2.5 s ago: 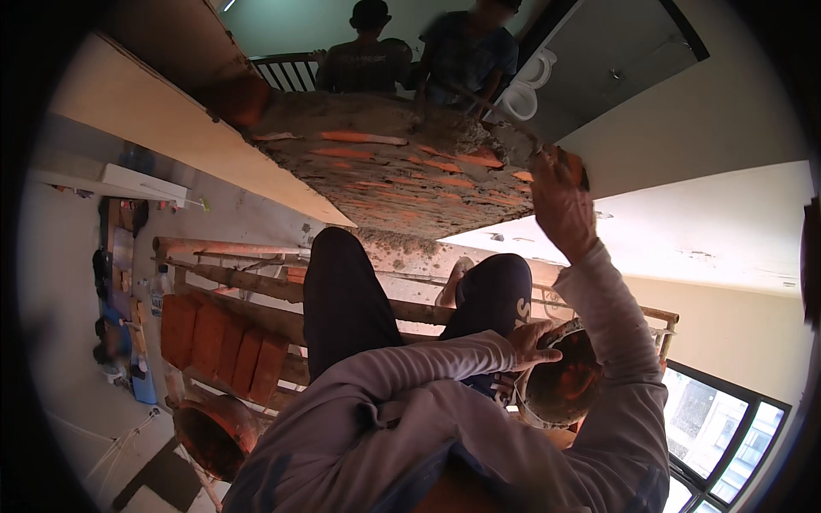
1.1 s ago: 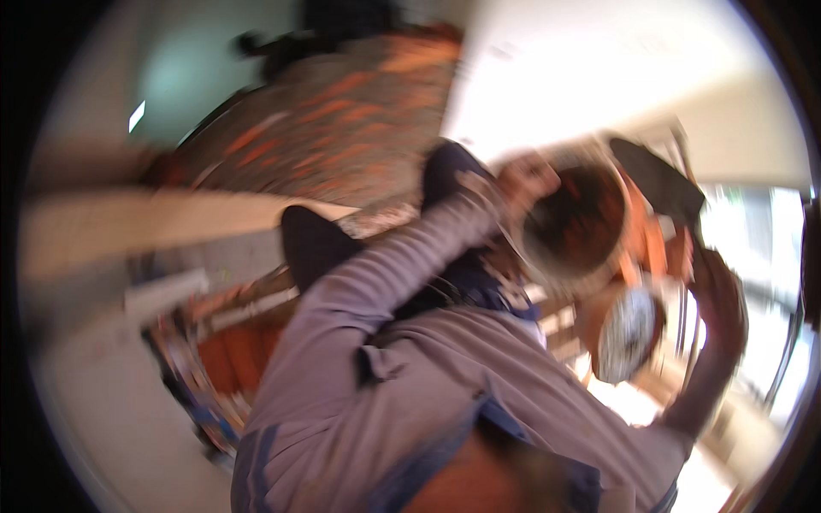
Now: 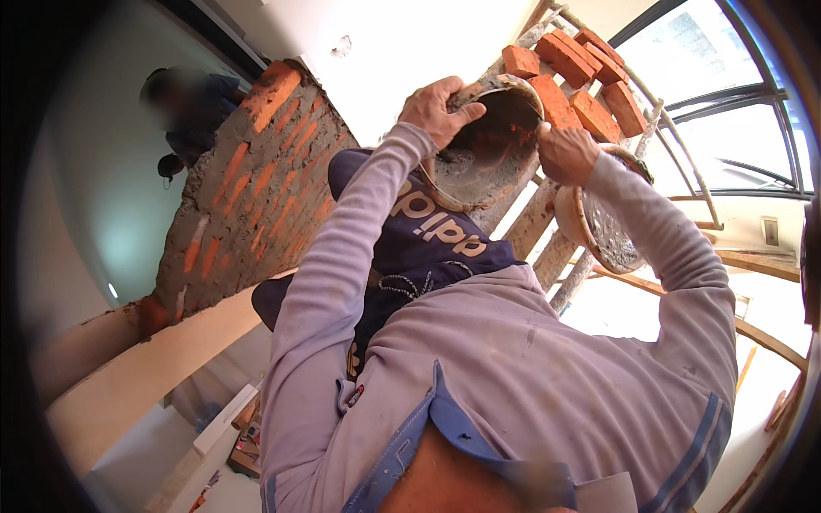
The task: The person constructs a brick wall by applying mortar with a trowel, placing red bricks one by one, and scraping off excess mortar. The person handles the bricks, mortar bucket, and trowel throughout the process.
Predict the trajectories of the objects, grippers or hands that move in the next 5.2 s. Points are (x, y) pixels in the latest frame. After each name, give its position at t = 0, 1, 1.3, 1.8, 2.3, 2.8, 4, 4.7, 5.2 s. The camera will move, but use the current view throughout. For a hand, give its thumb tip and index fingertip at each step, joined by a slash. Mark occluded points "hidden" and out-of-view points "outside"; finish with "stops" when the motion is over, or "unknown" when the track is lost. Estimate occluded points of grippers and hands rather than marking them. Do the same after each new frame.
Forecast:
steel trowel with wooden handle: (516, 131) (474, 142) (430, 91) (247, 114) (197, 141) (289, 98) (386, 54) (226, 214) (243, 180)
mortar-stained orange bucket: (485, 144) (441, 116) (422, 113) (418, 123) (425, 118) (437, 124) (506, 140) stops
red brick: (277, 448) (277, 448) (277, 448) (277, 448) (277, 448) (277, 448) (285, 436) (282, 299) (272, 269)
left hand: (483, 108)/(453, 107) (394, 114)/(392, 131) (382, 126)/(385, 140) (386, 129)/(387, 142) (407, 121)/(386, 109) (417, 130)/(403, 125) (303, 439)/(269, 449) (246, 289)/(290, 252) (300, 281)/(244, 259)
right hand: (547, 156)/(551, 145) (528, 194)/(512, 176) (508, 119)/(486, 106) (304, 92)/(275, 93) (245, 108)/(226, 114) (338, 77)/(336, 69) (423, 145)/(429, 134) (278, 259)/(274, 229) (276, 239)/(285, 216)

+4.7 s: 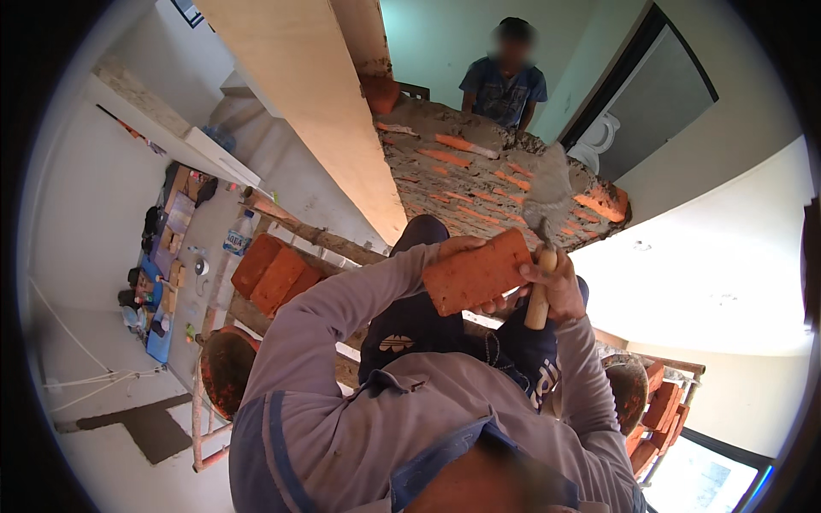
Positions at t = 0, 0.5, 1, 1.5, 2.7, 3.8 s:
steel trowel with wooden handle: (546, 208) (568, 216) (558, 241) (539, 177) (445, 85) (438, 86)
red brick: (478, 272) (491, 250) (449, 108) (454, 110) (443, 110) (442, 114)
left hand: (480, 233)/(514, 268) (478, 275)/(489, 216) (430, 118)/(467, 88) (431, 126)/(461, 89) (428, 121)/(428, 100) (424, 117)/(423, 101)
right hand: (522, 269)/(534, 252) (526, 255)/(538, 255) (532, 277)/(532, 283) (521, 244)/(526, 236) (478, 115)/(483, 103) (466, 112)/(472, 105)

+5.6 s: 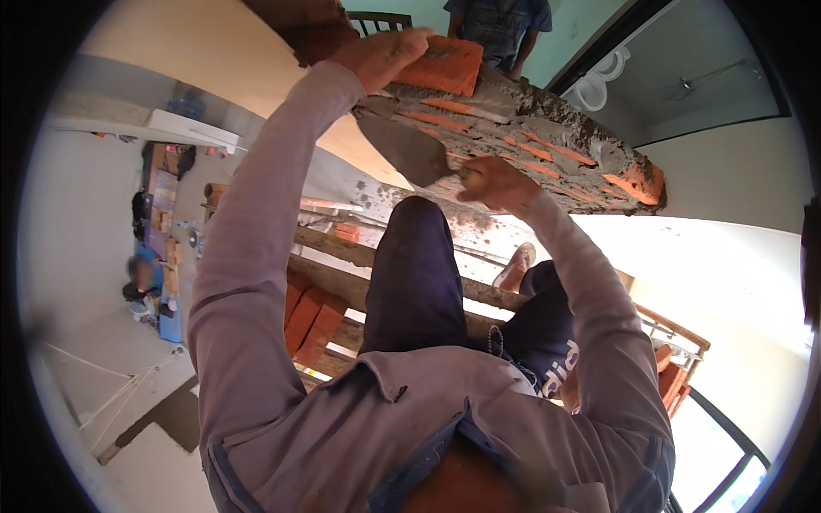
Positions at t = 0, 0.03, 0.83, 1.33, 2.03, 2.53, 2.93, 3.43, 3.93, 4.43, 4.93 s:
steel trowel with wooden handle: (413, 154) (405, 146) (512, 78) (457, 13) (434, 17) (411, 14) (462, 63) (460, 89) (683, 421) (700, 379) (694, 350)
red brick: (434, 64) (436, 63) (410, 61) stops
red brick: (321, 331) (321, 331) (321, 331) (321, 331) (321, 331) (321, 331) (321, 331) (321, 331) (321, 331) (321, 331) (341, 319)
left hand: (415, 40)/(426, 29) (418, 41)/(427, 29) (288, 95)/(320, 78) (438, 129)/(425, 93) (472, 116)/(452, 64) (470, 132)/(444, 73) (474, 156)/(447, 108) (485, 200)/(486, 175) (546, 313)/(554, 290) (339, 332)/(310, 321) (347, 346)/(313, 316)
right hand: (466, 198)/(466, 178) (457, 190)/(457, 171) (564, 167)/(561, 137) (532, 72)/(517, 45) (487, 11)/(478, 4) (492, 36)/(473, 15) (519, 91)/(521, 101) (514, 130)/(515, 111) (657, 466)/(662, 456) (661, 419)/(674, 403) (645, 407)/(661, 382)

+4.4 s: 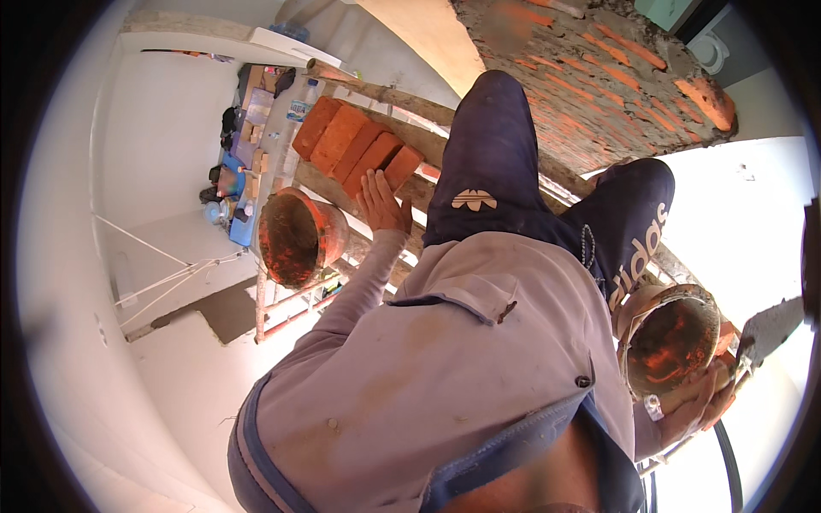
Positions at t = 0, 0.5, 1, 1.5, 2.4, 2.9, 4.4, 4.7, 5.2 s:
steel trowel with wooden handle: (767, 333) (766, 279) (735, 176) (711, 143) outside outside outside outside outside
red brick: (400, 169) (410, 182) outside (621, 3) (607, 4) (617, 5) stops
left hand: (405, 195)/(379, 170) (410, 214)/(384, 177) (578, 11)/outside (588, 9)/outside (569, 5)/outside (573, 2)/outside outside outside outside
right hand: (721, 375)/(735, 364) (712, 338)/(729, 318) (704, 258)/(711, 235) (687, 219)/(693, 205) (638, 28)/(646, 6) (646, 6)/outside outside outside outside

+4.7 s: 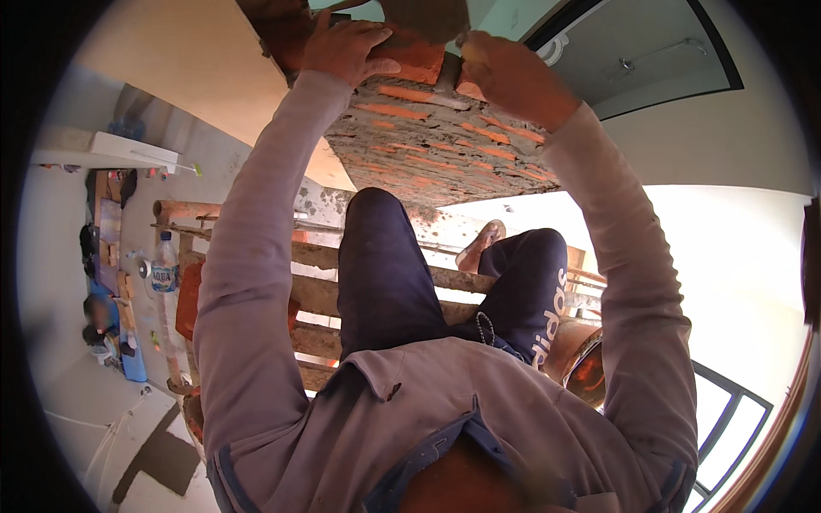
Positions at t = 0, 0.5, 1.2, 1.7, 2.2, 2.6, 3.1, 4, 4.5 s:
steel trowel with wooden handle: (431, 18) (478, 68) (522, 128) (557, 58) (442, 21) (526, 17) (599, 127) (588, 356) (613, 346)
mortar-stained orange bucket: (581, 364) (581, 364) (581, 364) (581, 364) (581, 364) (581, 364) (581, 364) (610, 357) (616, 353)
red brick: (398, 54) (400, 54) (478, 101) stops
left hand: (394, 70)/(386, 26) (405, 67)/(399, 30) (465, 76)/(474, 70) (511, 148)/(514, 98) (511, 155)/(518, 101) (481, 169)/(488, 115) (338, 321)/(329, 297) (623, 299)/(606, 291) (631, 302)/(618, 286)
right hand: (472, 61)/(473, 43) (550, 59)/(548, 46) (567, 183)/(564, 166) (601, 90)/(593, 75) (487, 24)/(490, 23) (584, 84)/(576, 69) (585, 192)/(592, 161) (597, 386)/(602, 381) (603, 366)/(611, 364)

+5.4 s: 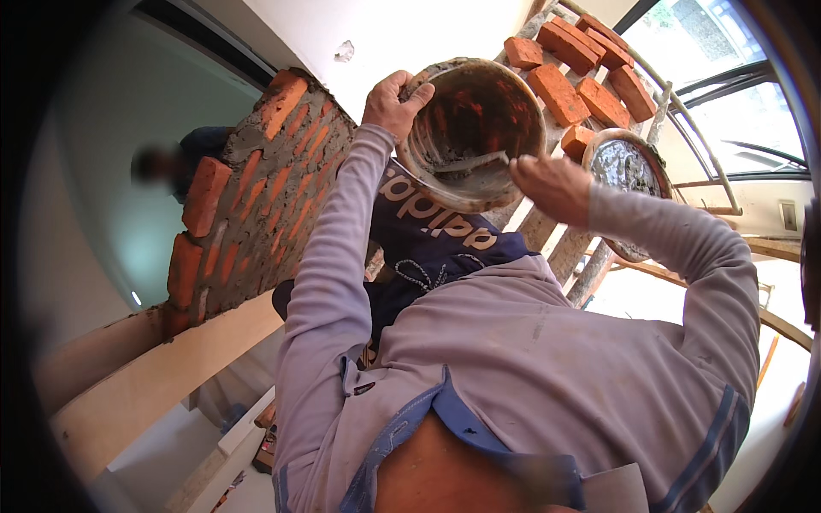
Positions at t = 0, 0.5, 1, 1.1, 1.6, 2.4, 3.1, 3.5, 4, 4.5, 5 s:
steel trowel with wooden handle: (477, 162) (484, 147) (445, 167) (451, 166) (668, 167) (403, 58) (427, 59) (444, 67) (392, 134) (525, 80) (697, 123)
mortar-stained orange bucket: (471, 135) (462, 146) (462, 140) (473, 132) (393, 114) (369, 101) (401, 92) (426, 76) (417, 86) (228, 111) (144, 163)
left hand: (438, 86)/(415, 97) (456, 110)/(429, 109) (426, 109)/(414, 114) (411, 111)/(404, 113) (321, 117)/(324, 124) (318, 75)/(308, 95) (368, 48)/(333, 61) (401, 32)/(365, 37) (381, 88)/(350, 98) (145, 179)/(162, 163) (113, 210)/(123, 200)
right hand: (532, 175)/(528, 160) (530, 175)/(524, 166) (484, 208)/(479, 199) (486, 212)/(479, 204) (714, 246)/(709, 210) (487, 99)/(464, 73) (473, 83)/(457, 57) (499, 89)/(491, 72) (448, 161)/(449, 158) (638, 146)/(602, 129) (722, 212)/(725, 179)

